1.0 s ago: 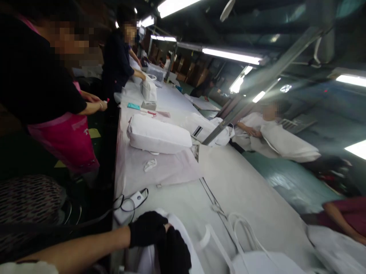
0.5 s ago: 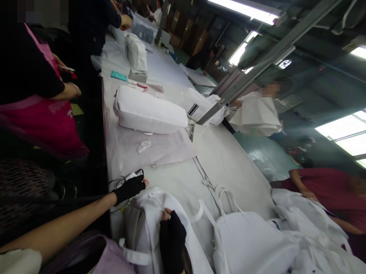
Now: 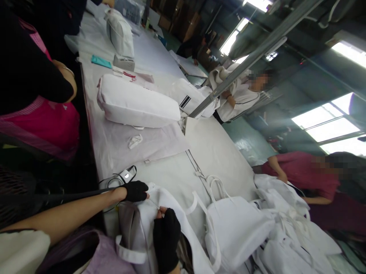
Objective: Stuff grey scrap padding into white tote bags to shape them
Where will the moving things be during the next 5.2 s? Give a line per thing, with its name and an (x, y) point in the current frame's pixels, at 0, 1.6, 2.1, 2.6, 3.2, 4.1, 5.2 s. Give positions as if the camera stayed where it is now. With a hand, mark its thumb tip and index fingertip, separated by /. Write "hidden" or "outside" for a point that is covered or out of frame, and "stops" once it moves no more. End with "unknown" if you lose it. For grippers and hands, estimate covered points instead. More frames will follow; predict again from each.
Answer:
white zippered tote bag: (157, 228) (168, 246) (167, 245) (164, 248) (164, 252) (176, 259) (185, 270)
left hand: (149, 196)/(145, 196) (143, 185)/(143, 182) (145, 183)/(143, 182) unknown
right hand: (162, 212)/(159, 210) (176, 238)/(174, 232) (179, 240)/(177, 224) outside outside outside outside

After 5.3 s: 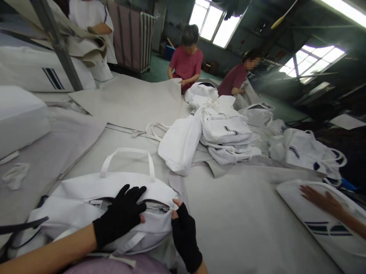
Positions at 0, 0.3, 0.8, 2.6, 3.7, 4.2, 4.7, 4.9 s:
white zippered tote bag: (109, 212) (110, 210) (109, 214) (120, 212) (125, 189) (123, 199) (121, 208) (117, 208)
left hand: (142, 212)/(146, 207) (142, 203)/(146, 200) (142, 226)/(150, 223) (175, 206)/(171, 203) (169, 199)/(163, 198) unknown
right hand: (175, 211)/(174, 200) (166, 199)/(168, 188) (147, 232)/(141, 225) (182, 207)/(181, 201) unknown

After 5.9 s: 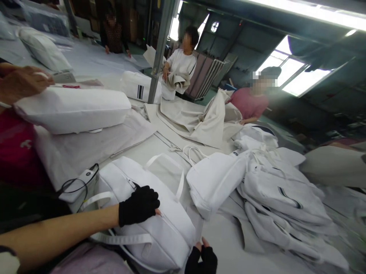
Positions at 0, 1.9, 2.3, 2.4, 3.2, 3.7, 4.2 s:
white zippered tote bag: (146, 213) (130, 213) (124, 207) (124, 206) (127, 206) stops
left hand: (160, 207)/(154, 206) (109, 181)/(114, 179) (105, 164)/(110, 165) (111, 163)/(116, 158) (111, 171)/(114, 162) (115, 180)/(121, 169) (131, 207)/(139, 192)
right hand: (196, 239)/(199, 233) (165, 173)/(166, 171) (116, 184)/(117, 183) (116, 184)/(118, 182) (130, 196)/(129, 201) (140, 201)/(138, 212) (149, 214)/(151, 211)

